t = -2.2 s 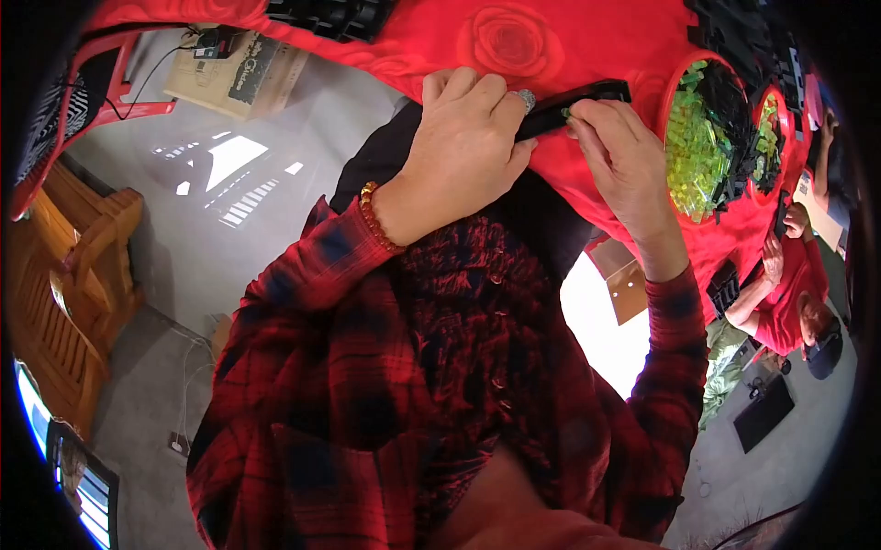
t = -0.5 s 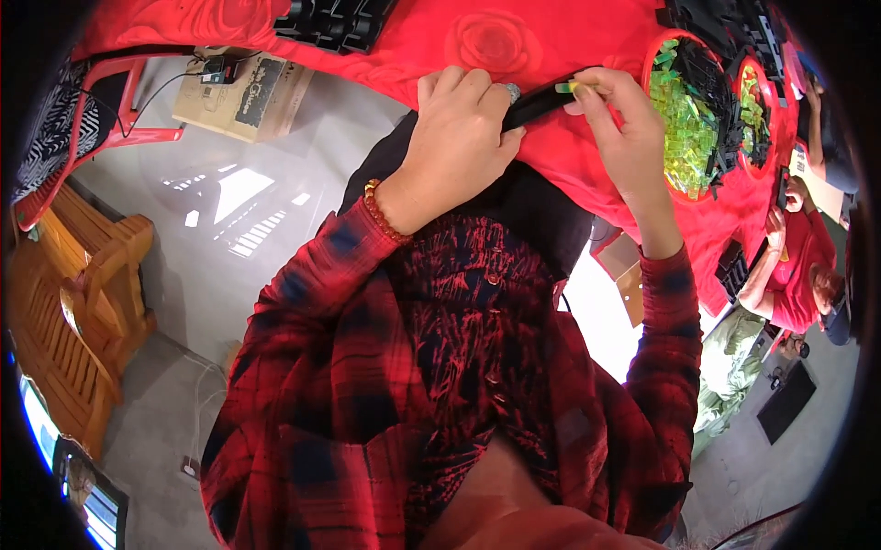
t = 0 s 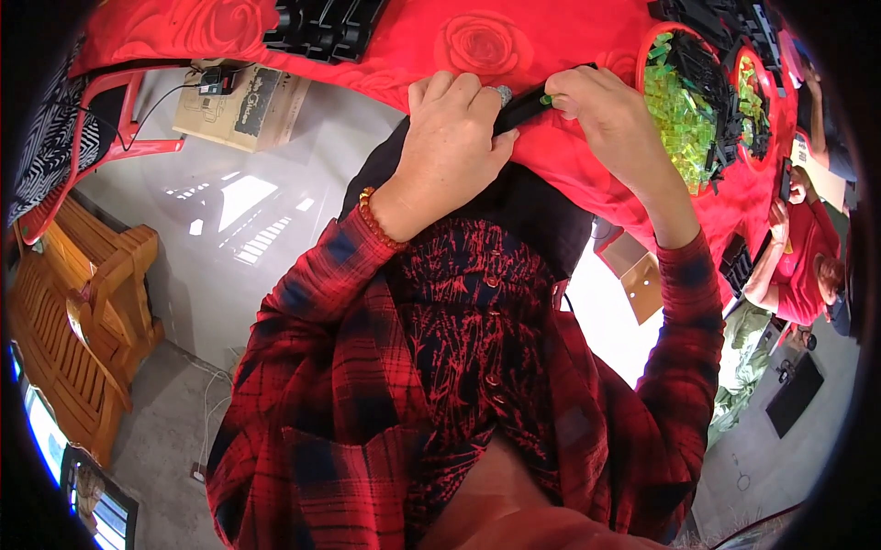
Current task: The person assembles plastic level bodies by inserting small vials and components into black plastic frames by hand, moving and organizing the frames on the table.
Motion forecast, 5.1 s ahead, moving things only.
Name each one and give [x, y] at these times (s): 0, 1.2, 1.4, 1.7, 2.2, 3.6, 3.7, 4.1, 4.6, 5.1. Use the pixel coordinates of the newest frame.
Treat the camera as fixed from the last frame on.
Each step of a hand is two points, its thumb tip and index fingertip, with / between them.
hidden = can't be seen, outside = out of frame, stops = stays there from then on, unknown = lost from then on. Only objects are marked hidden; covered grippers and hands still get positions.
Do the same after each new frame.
black plastic level frame: [526, 106] [536, 118] [559, 127] [572, 143] [559, 171] [544, 156] [543, 157] [547, 158] [550, 160] [534, 148]
left hand: [507, 134]/[502, 104] [528, 156]/[521, 120] [538, 182]/[528, 132] [540, 199]/[540, 138] [527, 149]/[560, 178] [519, 143]/[538, 148] [520, 143]/[539, 148] [522, 142]/[538, 147] [523, 143]/[543, 151] [504, 139]/[529, 148]
right hand: [568, 104]/[558, 89] [685, 87]/[688, 93] [704, 114]/[713, 103] [644, 140]/[649, 111] [614, 152]/[632, 122] [533, 175]/[564, 146] [533, 175]/[565, 145] [535, 175]/[568, 145] [541, 175]/[572, 144] [530, 169]/[559, 127]

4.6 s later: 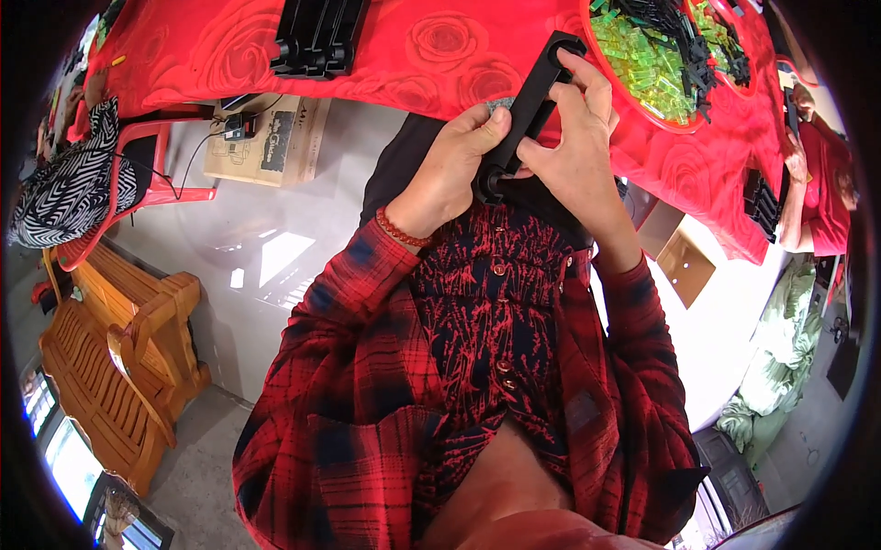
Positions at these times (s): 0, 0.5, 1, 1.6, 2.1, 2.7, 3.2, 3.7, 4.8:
black plastic level frame: [527, 117] [510, 109] [499, 101] [505, 109] [511, 113] [493, 97] [347, 7] [351, 24] [356, 15]
left hand: [497, 106]/[521, 113] [481, 108]/[508, 114] [470, 103]/[495, 108] [480, 109]/[499, 114] [480, 109]/[501, 107] [461, 102]/[479, 96] [293, 55]/[268, 46] [301, 30]/[290, 29] [286, 42]/[272, 20]
right hand: [523, 132]/[541, 96] [511, 128]/[524, 84] [521, 120]/[533, 71] [504, 124]/[518, 86] [510, 130]/[527, 97] [488, 110]/[504, 69] outside outside [592, 155]/[560, 136]

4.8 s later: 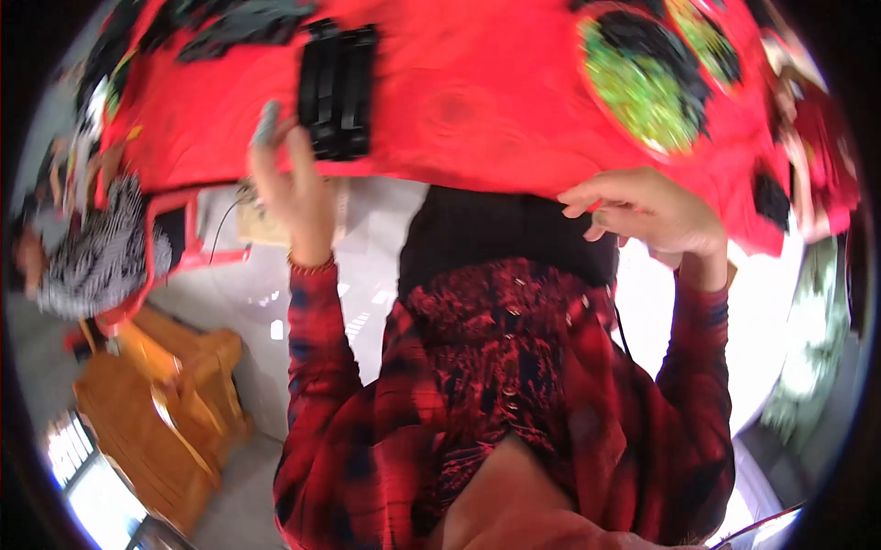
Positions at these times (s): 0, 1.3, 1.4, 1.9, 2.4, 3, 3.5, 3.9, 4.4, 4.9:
left hand: [299, 135]/[280, 113] [494, 221]/[494, 208] [494, 221]/[489, 213] [494, 221]/[480, 220] [494, 219]/[479, 220] [493, 216]/[480, 215] [491, 215]/[476, 215] [512, 218]/[497, 216] stops
right hand: [598, 210]/[567, 196] [594, 187]/[591, 199] [593, 188]/[590, 200] [589, 190]/[586, 203] [590, 194]/[587, 207] [586, 209]/[583, 221] [570, 227]/[574, 237] [576, 256]/[573, 258] [566, 263]/[569, 263] [559, 261]/[558, 262]

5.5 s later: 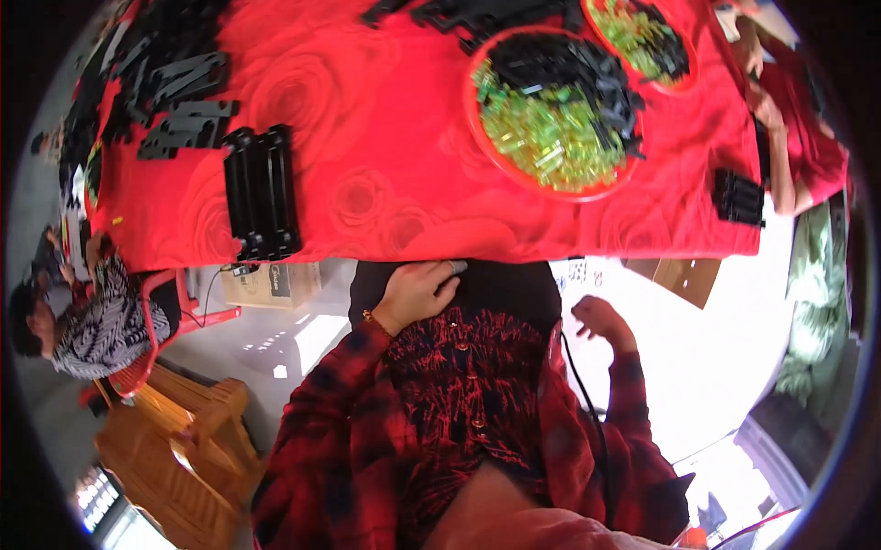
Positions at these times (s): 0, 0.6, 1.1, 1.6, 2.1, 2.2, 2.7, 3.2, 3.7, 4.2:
bunch of black plastic frames: hidden outside outside outside [501, 2] outside [468, 11] [433, 30] [401, 68] [419, 62]
left hand: [453, 280]/[457, 266] [439, 75]/[422, 45] outside outside outside outside outside outside [373, 39]/[346, 37] [383, 22]/[367, 25]
right hand: [569, 309]/[572, 312] [542, 265]/[529, 257] [567, 202]/[547, 187] outside/[554, 5] [545, 7]/outside outside/[532, 1] outside/[516, 12] [461, 16]/[487, 23] [448, 46]/[466, 50] [474, 83]/[482, 78]

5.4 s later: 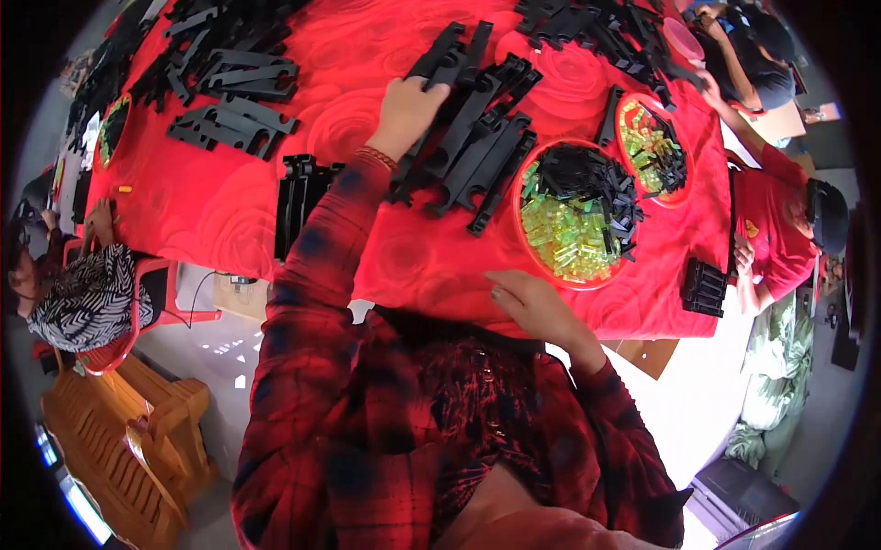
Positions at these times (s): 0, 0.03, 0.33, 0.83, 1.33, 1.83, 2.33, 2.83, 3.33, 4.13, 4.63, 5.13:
bunch of black plastic frames: [471, 135] [469, 135] [471, 132] [466, 142] [465, 142] [496, 99] [486, 119] [486, 119] [486, 119] [486, 119] hidden hidden
black plastic level frame: [436, 54] [436, 54] [436, 54] [436, 54] [436, 54] [436, 54] [430, 48] [371, 83] [471, 270] [481, 265] stops
small green vial: hidden hidden hidden hidden hidden hidden hidden hidden hidden [574, 222] [478, 269] [474, 274]
left hand: [446, 91]/[430, 87] [447, 97]/[425, 87] [449, 117]/[421, 108] [443, 134]/[420, 129] [435, 135]/[410, 110] [479, 93]/[452, 77] [419, 68]/[407, 52] [394, 121]/[383, 113] [444, 272]/[471, 273] [453, 275]/[477, 272] stops
right hand: [492, 297]/[485, 278] [494, 297]/[487, 278] [498, 298]/[487, 280] [495, 297]/[485, 283] [473, 236]/[484, 214] [487, 185]/[513, 166] [510, 271]/[498, 254] [508, 296]/[494, 280] [576, 235]/[585, 227] [569, 227]/[576, 223] [486, 261]/[488, 254] [478, 263]/[481, 259]

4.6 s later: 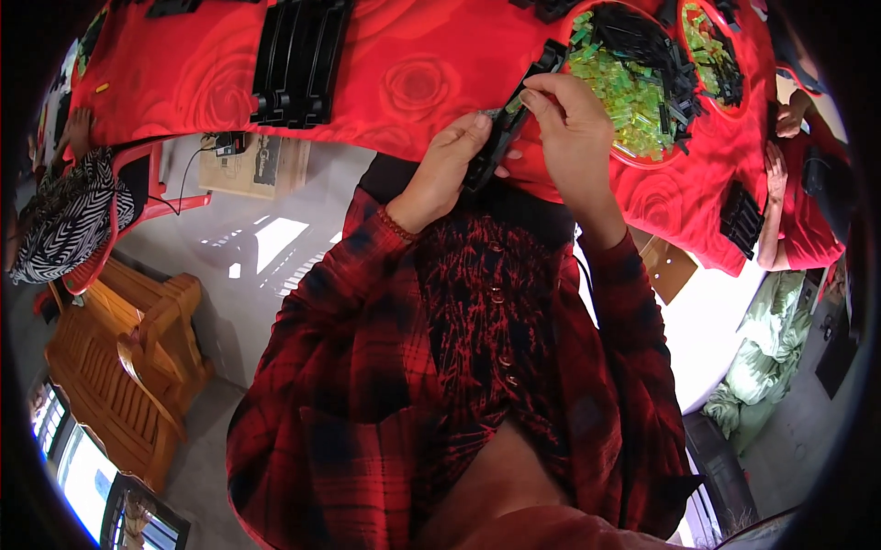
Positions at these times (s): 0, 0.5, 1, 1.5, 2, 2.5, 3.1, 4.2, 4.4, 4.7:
left hand: [482, 115]/[508, 122] [485, 116]/[507, 121] [487, 118]/[506, 124] [495, 124]/[508, 124] [496, 128]/[512, 123] [492, 132]/[505, 120] [495, 136]/[504, 120] [507, 134]/[511, 127] stops
right hand: [527, 96]/[529, 88] [515, 99]/[519, 95] [518, 107]/[522, 110] [519, 100]/[524, 96] [533, 107]/[562, 80] [505, 113]/[516, 102] [506, 116]/[519, 109] [520, 115]/[523, 103] stops

